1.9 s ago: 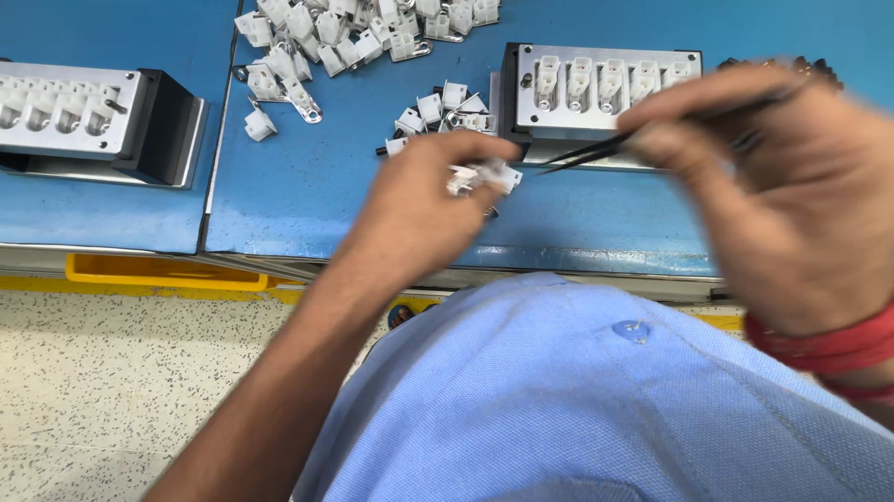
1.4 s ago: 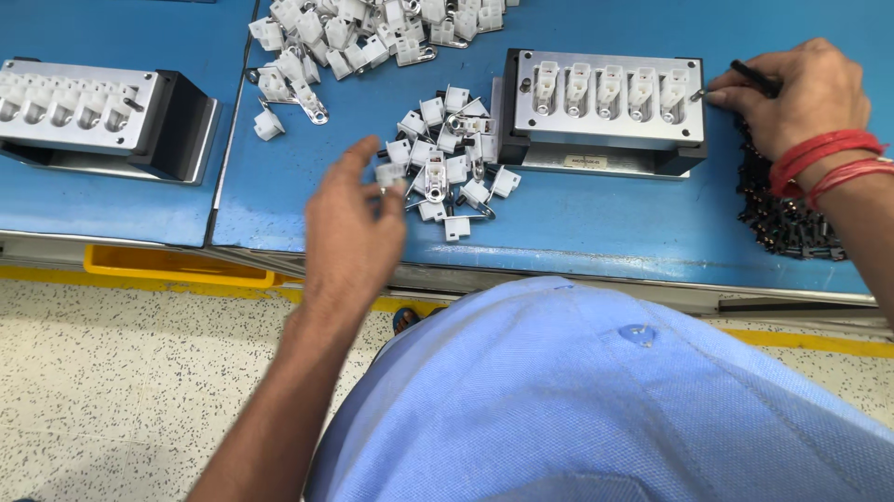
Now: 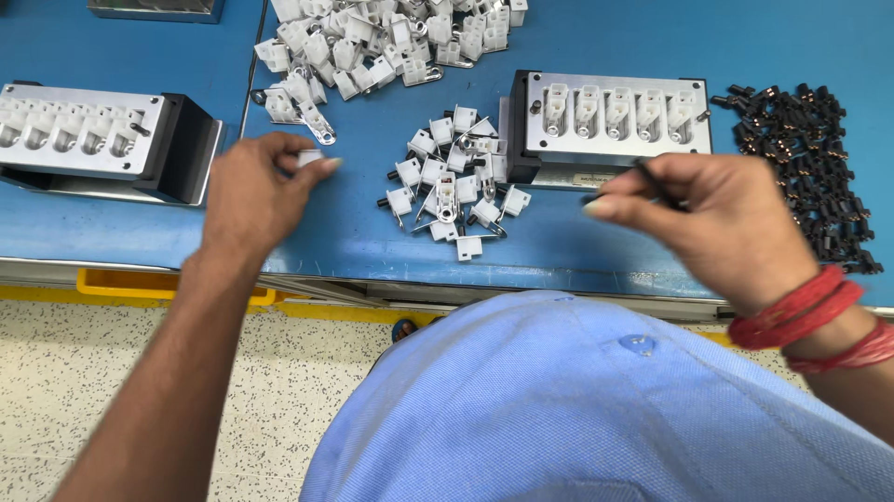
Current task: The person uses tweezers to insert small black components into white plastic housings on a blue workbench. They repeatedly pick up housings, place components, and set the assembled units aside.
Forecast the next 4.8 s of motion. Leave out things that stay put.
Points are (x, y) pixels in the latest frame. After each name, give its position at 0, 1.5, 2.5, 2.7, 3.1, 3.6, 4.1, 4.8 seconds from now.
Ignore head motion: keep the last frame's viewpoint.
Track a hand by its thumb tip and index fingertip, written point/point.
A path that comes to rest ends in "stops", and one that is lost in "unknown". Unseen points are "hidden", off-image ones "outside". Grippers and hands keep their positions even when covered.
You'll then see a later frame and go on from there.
black metal tweezers: (659, 188) (585, 198) (791, 115) (763, 92) (777, 99) (728, 185) (616, 171) (581, 204)
white plastic housing with metal tab: (309, 159) (490, 211) (382, 234) (393, 243) (420, 254) (428, 240) stops
white plastic housing with metal tab: (316, 121) (316, 121) (316, 121) (316, 121) (316, 121) (316, 121) (404, 157) (491, 202)
left hand: (333, 173)/(309, 152) (493, 234)/(502, 198) (403, 255)/(348, 217) (413, 262)/(362, 220) (422, 264)/(404, 251) (363, 168)/(329, 165) (415, 155)/(391, 149) (517, 205)/(519, 163)
right hand: (609, 212)/(610, 201) (551, 203)/(554, 182) (755, 105)/(737, 111) (713, 106)/(733, 89) (727, 96)/(744, 88) (674, 195)/(680, 187) (549, 207)/(552, 183) (564, 214)/(562, 194)

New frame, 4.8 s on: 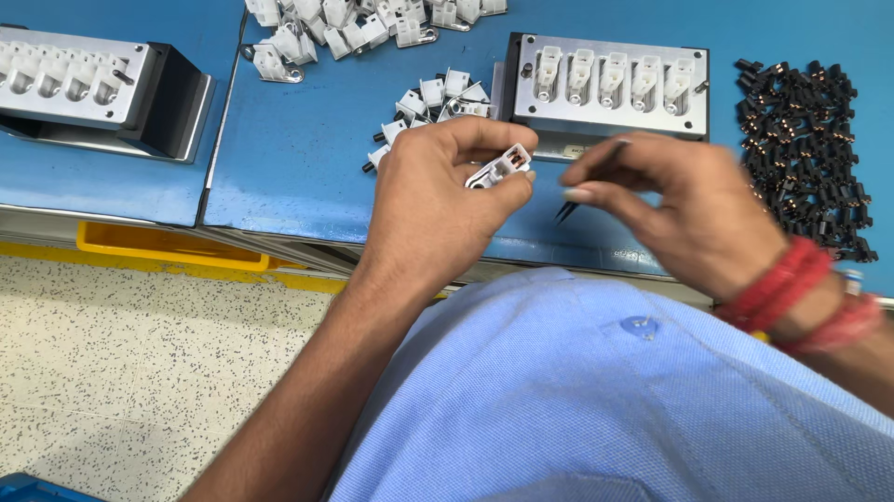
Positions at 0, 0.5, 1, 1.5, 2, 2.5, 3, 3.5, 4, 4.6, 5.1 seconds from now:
black metal tweezers: (592, 179) (610, 163) (717, 141) (846, 114) (804, 43) (739, 38) (615, 144) (627, 154) (623, 147) (718, 145) (858, 59)
white plastic housing with metal tab: (501, 166) (490, 189) (409, 200) (398, 192) stops
white plastic housing with metal tab: (286, 43) (286, 43) (286, 43) (287, 29) (320, 59) (475, 134) (544, 158) (504, 183) (368, 192) (381, 180) (381, 180)
left hand: (525, 178)/(528, 134) (486, 205)/(492, 167) (424, 229)/(377, 183) (315, 60)/(253, 28) (302, 68)/(312, 38) (504, 145)/(485, 89) (562, 172)/(561, 139) (526, 197)/(525, 163) (390, 203)/(348, 153) (380, 139)/(343, 111) (391, 37)/(360, 12)
right hand: (574, 189)/(573, 168) (587, 181)/(596, 153) (690, 146)/(699, 125) (822, 89)/(797, 91) (753, 54)/(779, 51) (693, 86)/(694, 78) (575, 138)/(575, 145) (589, 165)/(590, 138) (601, 158)/(605, 131) (696, 152)/(689, 132) (792, 71)/(811, 67)

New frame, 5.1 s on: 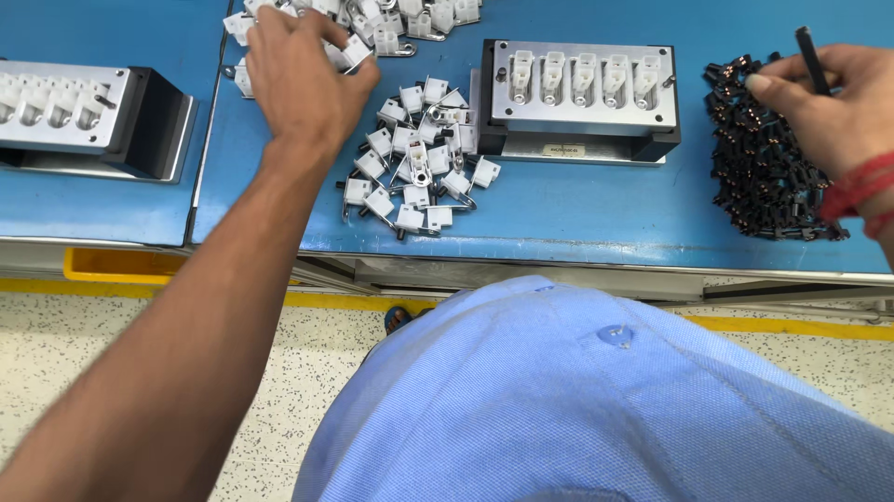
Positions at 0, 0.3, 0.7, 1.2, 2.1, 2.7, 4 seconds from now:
black metal tweezers: (814, 67) (758, 58) (756, 39) (564, 183) (727, 109) (758, 53) (574, 126)
white plastic housing with metal tab: (352, 53) (369, 74) (444, 146) (478, 173) (351, 154) stops
white plastic housing with metal tab: (244, 79) (244, 79) (244, 79) (244, 79) (244, 79) (244, 74) (458, 165)
left hand: (368, 57)/(337, 34) (388, 68)/(351, 55) (473, 155)/(469, 113) (520, 183)/(519, 148) (347, 136)/(313, 110) (280, 61)/(234, 63) (481, 187)/(485, 157)
right hand: (754, 80)/(772, 76) (716, 74)/(736, 69) (685, 85)/(697, 64) (545, 183)/(541, 171) (706, 110)/(708, 98) (710, 77)/(733, 71) (550, 125)/(545, 100)

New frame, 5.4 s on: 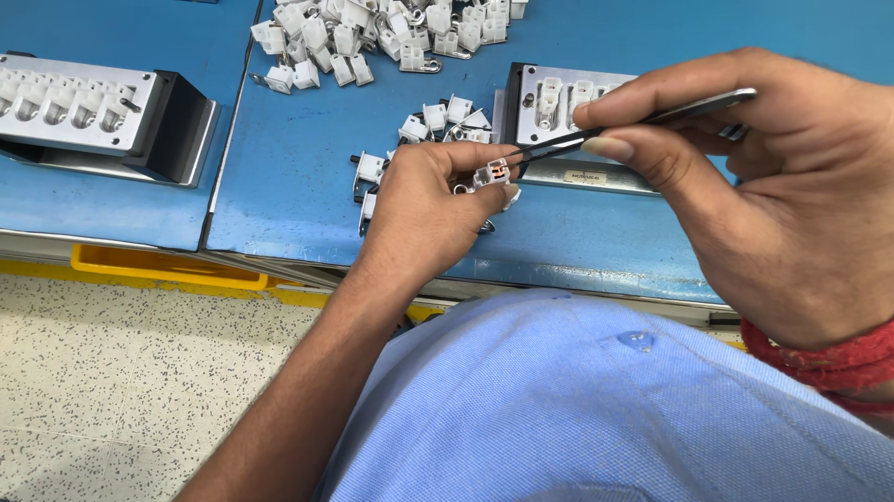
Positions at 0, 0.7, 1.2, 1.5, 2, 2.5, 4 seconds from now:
black metal tweezers: (629, 128) (626, 137) (618, 138) (607, 137) (618, 138) (801, 176) (591, 197)
white plastic housing with metal tab: (490, 174) (497, 176) (500, 177) (491, 179) (355, 132) (387, 134) (387, 134)
left hand: (506, 193)/(511, 161) (513, 196)/(519, 160) (518, 195)/(516, 162) (519, 199)/(513, 168) (399, 147)/(391, 116) (383, 94)/(352, 64) (540, 182)/(541, 151)
right hand: (616, 131)/(623, 100) (614, 140)/(615, 115) (606, 141)/(608, 113) (598, 135)/(600, 113) (607, 140)/(610, 112) (801, 140)/(784, 137) (575, 195)/(573, 180)

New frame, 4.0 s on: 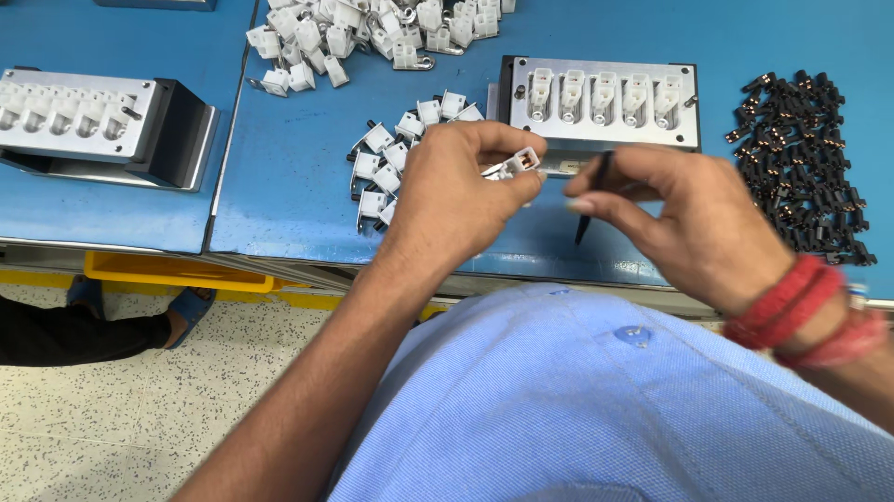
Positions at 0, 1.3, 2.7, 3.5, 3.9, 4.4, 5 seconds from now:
black metal tweezers: (592, 195) (731, 169) (812, 76) (616, 132) (619, 152) (613, 184) (606, 164)
white plastic housing with metal tab: (514, 165) (390, 111) hidden (411, 125) stops
white plastic housing with metal tab: hidden hidden (370, 75) (549, 184) (553, 200) (527, 191) (513, 206)
small black plunger with copper contact: hidden hidden hidden (545, 164) (539, 169) (532, 175) (521, 187)
left hand: (542, 181)/(541, 151) (425, 118)/(392, 89) (350, 82)/(363, 53) (512, 149)/(537, 149) (536, 147)/(570, 158) (548, 195)/(552, 166) (520, 204)/(528, 172)
right hand: (577, 193)/(574, 178) (712, 170)/(722, 150) (738, 96)/(753, 100) (566, 149)/(561, 156) (566, 172)/(577, 169) (605, 192)/(604, 169) (573, 164)/(574, 141)

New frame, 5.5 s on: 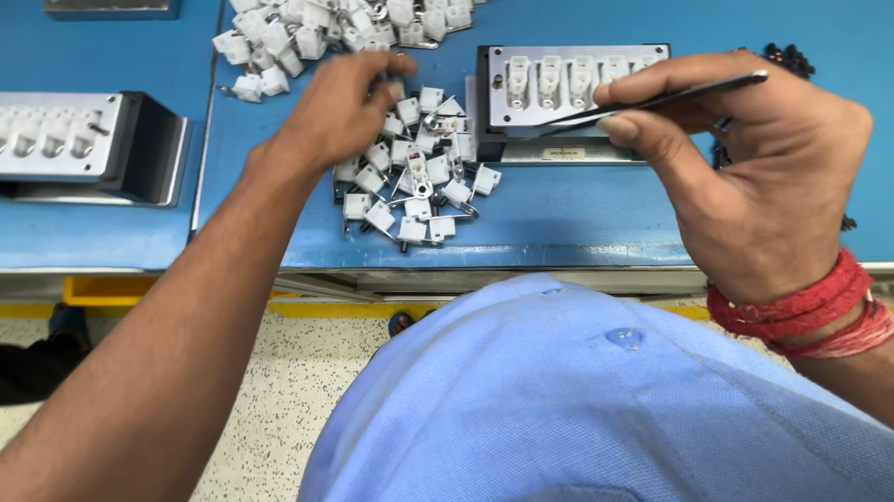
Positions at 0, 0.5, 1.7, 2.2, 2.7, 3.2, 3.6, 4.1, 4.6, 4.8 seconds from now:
black metal tweezers: (640, 106) (746, 159) (755, 71) (615, 161) (597, 130) (647, 150) (663, 116) (722, 172) (803, 83) (775, 61)
white plastic housing with metal tab: hidden hidden (401, 65) (516, 188) (507, 174) (506, 177) (443, 94) (459, 83) stops
white plastic housing with metal tab: hidden hidden hidden (392, 49) (392, 49) (392, 49) (392, 49) (392, 49) (394, 31) (419, 35)
left hand: (406, 90)/(419, 65) (424, 116)/(399, 45) (413, 63)/(393, 50) (520, 213)/(536, 165) (529, 198)/(541, 166) (524, 198)/(527, 165) (461, 111)/(477, 75) (469, 87)/(476, 20) (407, 43)/(383, 29) (413, 46)/(390, 34)
right hand: (611, 109)/(628, 90) (722, 165)/(732, 139) (714, 103)/(731, 79) (577, 203)/(568, 175) (550, 177)/(567, 166) (595, 166)/(605, 135) (625, 129)/(638, 100) (695, 173)/(702, 154) (759, 95)/(776, 94) (718, 77)/(745, 72)

